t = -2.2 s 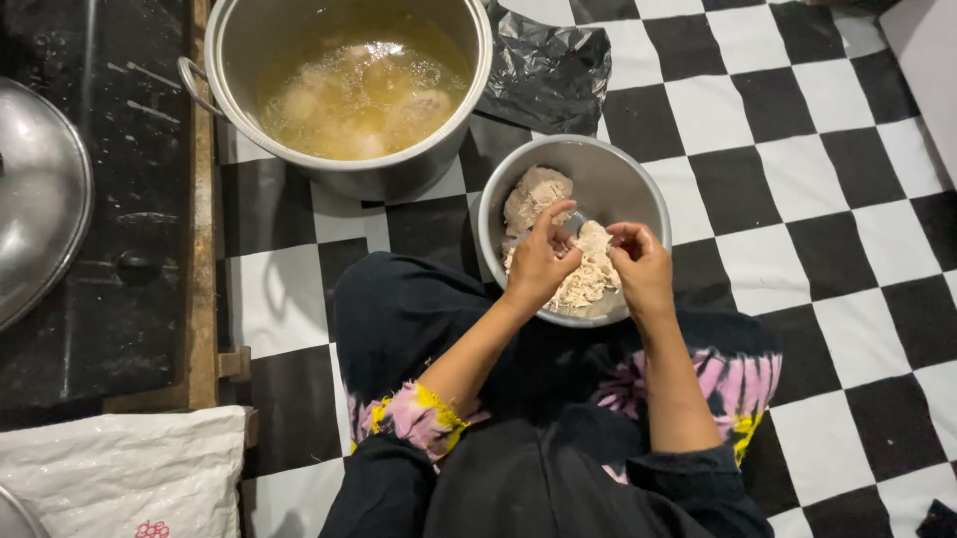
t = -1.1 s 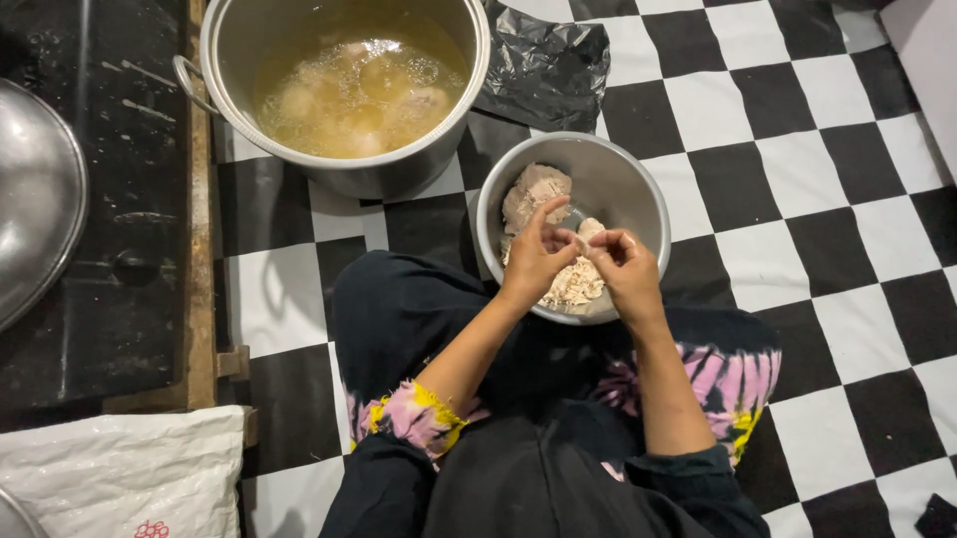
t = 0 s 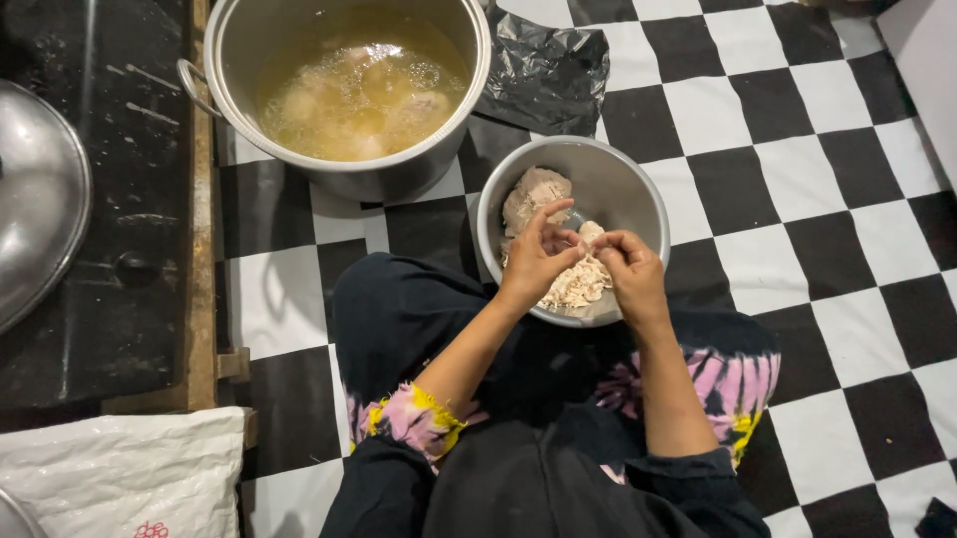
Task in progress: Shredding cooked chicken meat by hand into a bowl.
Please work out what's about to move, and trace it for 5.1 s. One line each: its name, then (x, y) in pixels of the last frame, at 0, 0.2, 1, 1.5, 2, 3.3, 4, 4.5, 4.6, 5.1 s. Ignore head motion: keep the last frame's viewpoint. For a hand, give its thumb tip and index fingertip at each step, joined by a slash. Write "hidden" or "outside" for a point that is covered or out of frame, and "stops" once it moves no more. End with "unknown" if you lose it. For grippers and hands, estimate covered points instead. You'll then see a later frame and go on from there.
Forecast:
smaller cooked chicken chunk: (591, 233) (591, 233) (591, 233) (591, 233) (577, 241) (606, 205) (591, 218) (598, 214) stops
small strip of chicken meat: hidden hidden hidden hidden hidden hidden hidden (589, 225) (583, 236) (576, 241)
left hand: (582, 254)/(569, 200) (585, 261)/(575, 206) (580, 255)/(565, 195) (562, 253)/(569, 209) (551, 249)/(560, 222) (568, 231)/(552, 201) (562, 232)/(552, 214) (553, 265)/(557, 239) (559, 248)/(569, 230) (575, 246)/(568, 242)
right hand: (604, 256)/(596, 248) (599, 256)/(597, 246) (607, 254)/(598, 247) (606, 248)/(596, 240) (583, 260)/(600, 240) (614, 197)/(614, 191) (558, 238)/(575, 224) (588, 233)/(596, 218) (581, 246)/(584, 224) (577, 254)/(575, 238)

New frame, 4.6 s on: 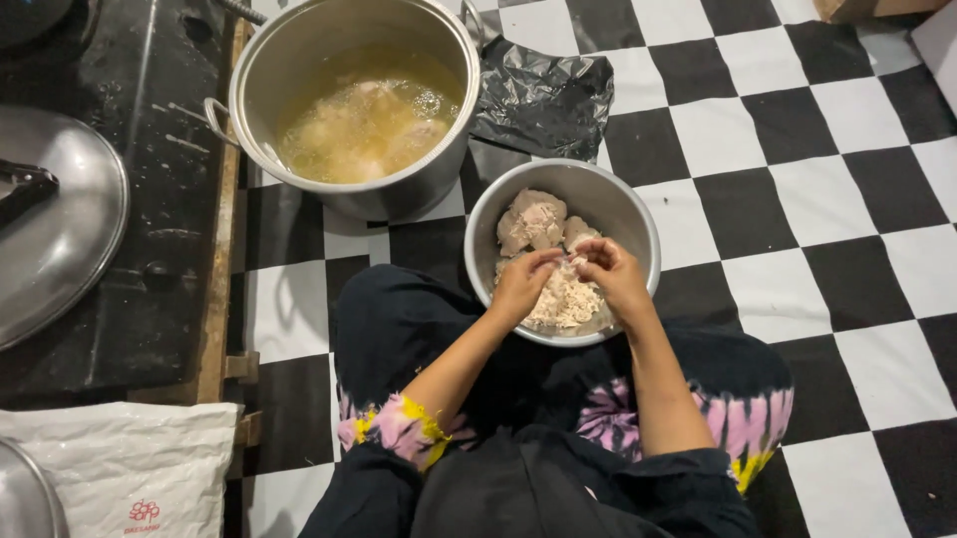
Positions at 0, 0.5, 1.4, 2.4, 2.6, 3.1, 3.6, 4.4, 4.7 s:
small strip of chicken meat: (577, 259) (567, 263) (560, 267) (553, 262) (559, 261) (556, 269) (556, 268) (572, 269) (581, 271)
left hand: (552, 270)/(563, 253) (563, 268)/(558, 264) (561, 276)/(554, 260) (542, 265)/(542, 244) (545, 266)/(542, 239) (553, 277)/(553, 247) (555, 274)/(553, 256) (558, 287)/(560, 247) (553, 271)/(552, 241)
right hand: (575, 268)/(579, 247) (571, 276)/(569, 261) (564, 278)/(563, 273) (561, 281)/(562, 272) (567, 272)/(570, 268) (561, 280)/(562, 272) (563, 281)/(558, 274) (583, 271)/(579, 262) (582, 274)/(576, 258)

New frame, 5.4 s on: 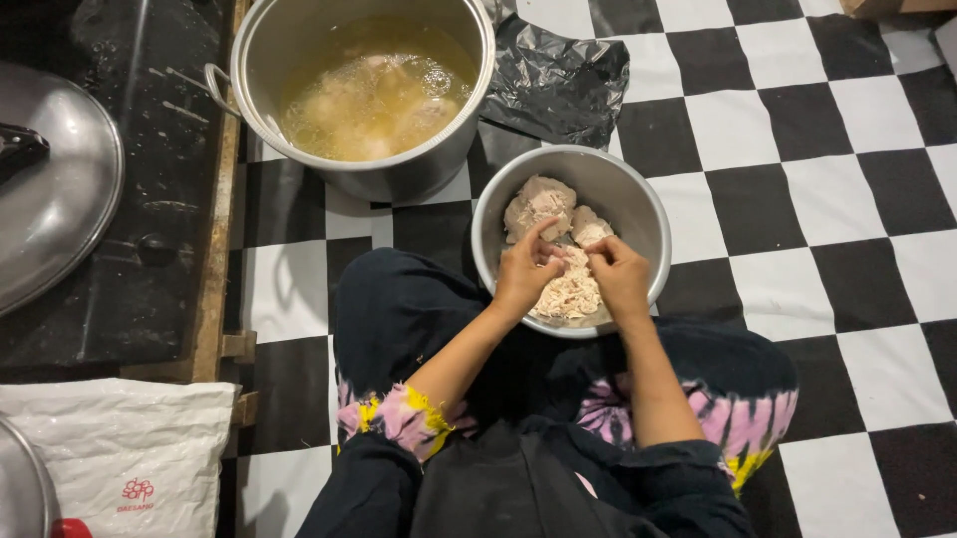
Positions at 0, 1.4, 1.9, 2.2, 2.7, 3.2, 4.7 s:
small strip of chicken meat: (579, 257) (571, 252) (587, 271) (568, 253) (566, 255) (597, 251) (580, 261)
left hand: (559, 266)/(554, 217) (567, 278)/(563, 244) (556, 260)/(552, 230) (568, 264)/(560, 243) (572, 258)/(558, 253) (550, 238)/(550, 231) (557, 265)/(549, 208)
right hand: (594, 260)/(587, 253) (570, 264)/(574, 247) (588, 284)/(585, 272) (566, 271)/(573, 259) (565, 271)/(563, 261) (604, 258)/(611, 240) (584, 267)/(581, 256)

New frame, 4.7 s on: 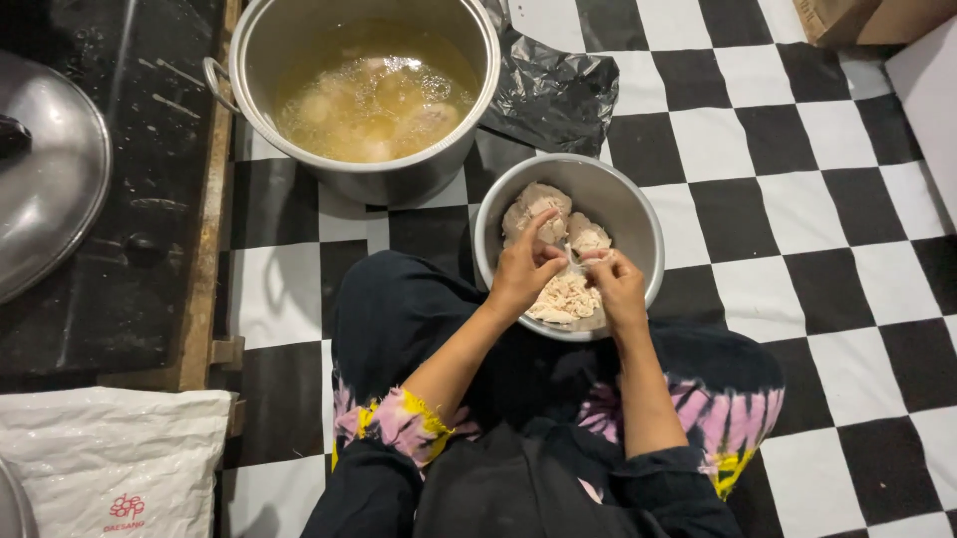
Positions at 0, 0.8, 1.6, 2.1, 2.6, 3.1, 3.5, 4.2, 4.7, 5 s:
small strip of chicken meat: (585, 262) (585, 267) (608, 262) (606, 259) (587, 250) (583, 258) (586, 263) (595, 266) (586, 264) (595, 261)
left hand: (564, 266)/(556, 209) (561, 257)/(555, 216) (573, 251)/(575, 240) (569, 255)/(564, 240) (577, 262)/(567, 220) (572, 267)/(559, 217) (579, 271)/(563, 218) stops
right hand: (587, 268)/(583, 257) (599, 256)/(597, 250) (631, 245)/(633, 244) (613, 269)/(606, 250) (586, 264)/(603, 240) (574, 266)/(589, 249) (575, 279)/(584, 256) (591, 269)/(593, 260) (593, 267)/(592, 257) (595, 266)/(594, 252)

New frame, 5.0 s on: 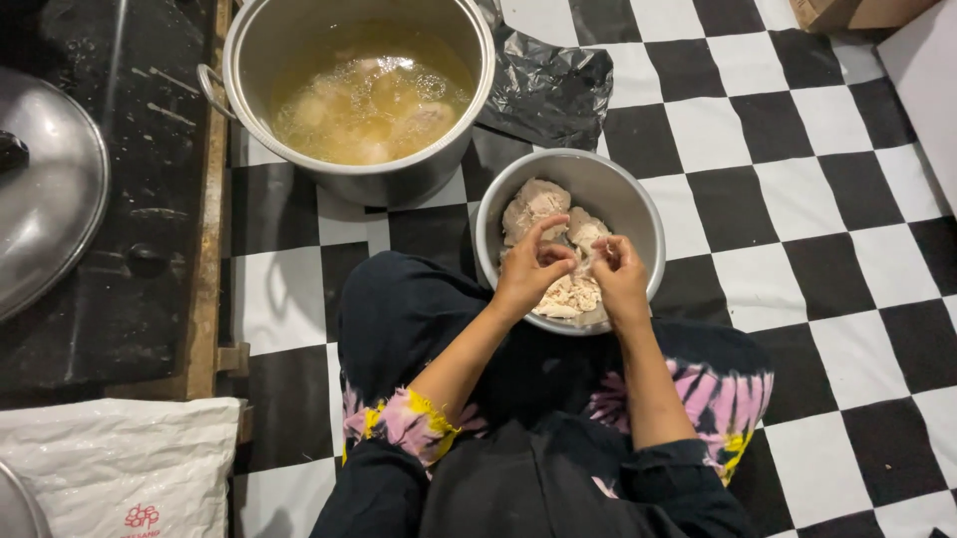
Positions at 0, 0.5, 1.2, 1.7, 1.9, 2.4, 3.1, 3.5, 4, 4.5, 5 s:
left hand: (573, 268)/(566, 217) (568, 266)/(554, 212) (568, 268)/(559, 214) (560, 273)/(568, 252) (554, 302)/(567, 291) (586, 284)/(585, 244) (579, 265)/(564, 220) (578, 265)/(564, 214) stops
right hand: (593, 261)/(593, 248) (599, 271)/(590, 257) (589, 272)/(587, 258) (605, 264)/(603, 256) (617, 274)/(615, 262) (589, 281)/(600, 257) (593, 274)/(597, 270) (608, 273)/(600, 261) (592, 271)/(594, 258) (583, 272)/(594, 256) (598, 266)/(605, 250)

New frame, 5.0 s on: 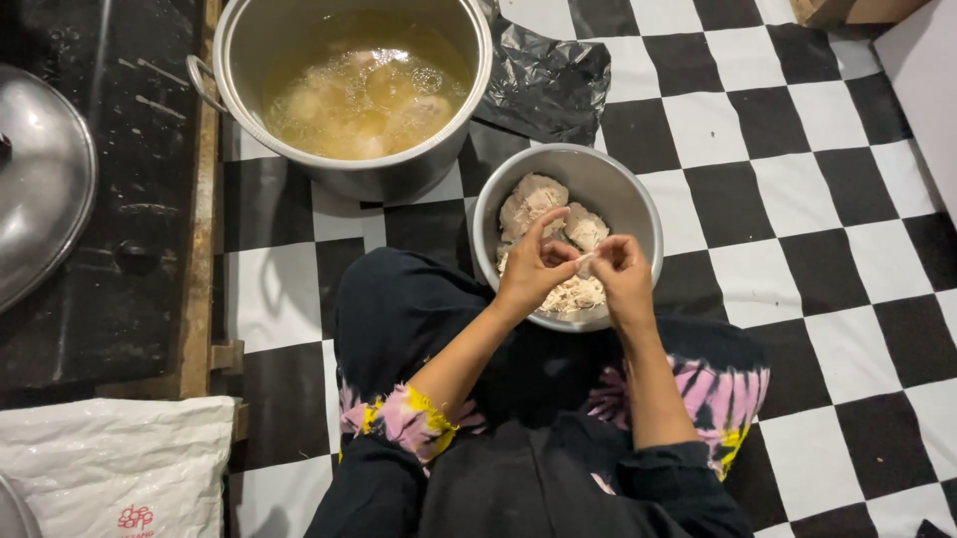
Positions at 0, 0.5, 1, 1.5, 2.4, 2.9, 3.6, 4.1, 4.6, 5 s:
left hand: (576, 268)/(563, 210) (577, 266)/(560, 208) (575, 265)/(559, 206) (575, 265)/(557, 202) (569, 264)/(552, 200) (569, 264)/(549, 197) (551, 276)/(549, 264) (542, 270)/(547, 271) (559, 260)/(559, 226) (524, 260)/(539, 235)
right hand: (591, 265)/(598, 249) (604, 263)/(603, 246) (596, 265)/(602, 245) (606, 262)/(603, 248) (602, 262)/(599, 249) (592, 262)/(593, 249) (601, 270)/(590, 261) (576, 285)/(564, 275) (568, 259)/(571, 249) (574, 262)/(570, 253)

